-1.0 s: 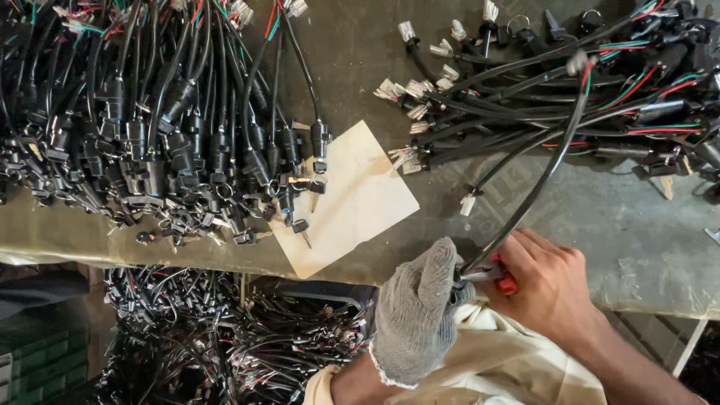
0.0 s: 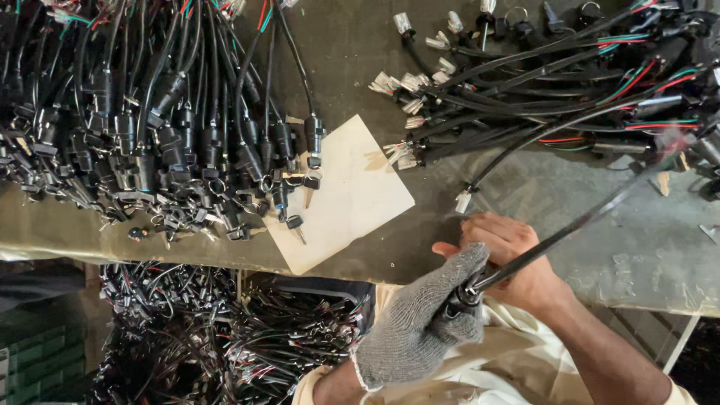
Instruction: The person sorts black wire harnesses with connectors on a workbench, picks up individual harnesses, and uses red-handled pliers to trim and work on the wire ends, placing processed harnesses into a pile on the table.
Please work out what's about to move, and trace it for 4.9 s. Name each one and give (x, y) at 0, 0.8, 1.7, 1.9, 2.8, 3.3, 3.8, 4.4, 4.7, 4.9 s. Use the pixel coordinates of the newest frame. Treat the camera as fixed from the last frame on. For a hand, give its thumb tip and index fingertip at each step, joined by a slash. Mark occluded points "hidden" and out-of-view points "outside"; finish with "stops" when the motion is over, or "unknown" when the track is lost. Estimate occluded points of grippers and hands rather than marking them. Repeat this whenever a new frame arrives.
black wire harness with key switch: (547, 244) (273, 101) stops
black wire harness with key switch: (559, 125) (577, 105) (632, 239) (514, 308) (565, 342) (561, 289) (405, 272) (383, 254) (384, 246) (383, 248)
left hand: (468, 320)/(479, 260) (428, 236)/(397, 180) (495, 294)/(499, 252) (463, 246)/(470, 227) (534, 355)/(543, 336) (495, 290)/(489, 279) (455, 279)/(443, 256) (469, 289)/(444, 216) (458, 280)/(448, 237) (459, 274)/(455, 255)
right hand: (441, 260)/(469, 248) (677, 99)/(675, 93) (637, 264)/(590, 268) (550, 357)/(516, 356) (539, 343)/(556, 341) outside (488, 270)/(475, 242) (480, 277)/(478, 243) (471, 281)/(466, 249) (463, 280)/(455, 245)

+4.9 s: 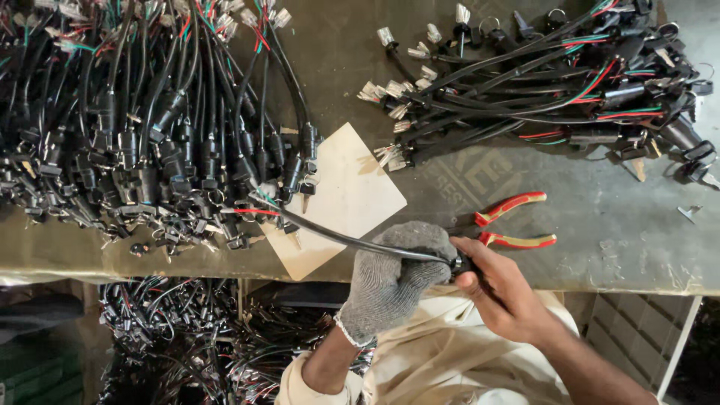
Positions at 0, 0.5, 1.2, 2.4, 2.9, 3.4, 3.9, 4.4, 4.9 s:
red-handled pliers: (492, 227) (492, 227) (492, 227) (505, 248) (491, 251) (485, 264) (476, 267) (486, 237) (497, 203)
black wire harness with key switch: (377, 247) (383, 207) (381, 327) (488, 171) (487, 178) (511, 175) (531, 160) (551, 201) (301, 121)
left hand: (452, 269)/(446, 251) (461, 268)/(453, 241) (451, 319)/(454, 295) (483, 294)/(466, 243) (472, 294)/(447, 219) (439, 276)/(432, 230) (443, 269)/(433, 215) (476, 311)/(487, 260) (324, 198)/(273, 157)
right hand: (458, 277)/(448, 245) (466, 259)/(455, 244) (449, 313)/(433, 317) (501, 256)/(496, 235) (491, 254)/(489, 230) (481, 265)/(485, 238) (465, 278)/(480, 252) (441, 270)/(473, 251) (521, 170)/(529, 126)

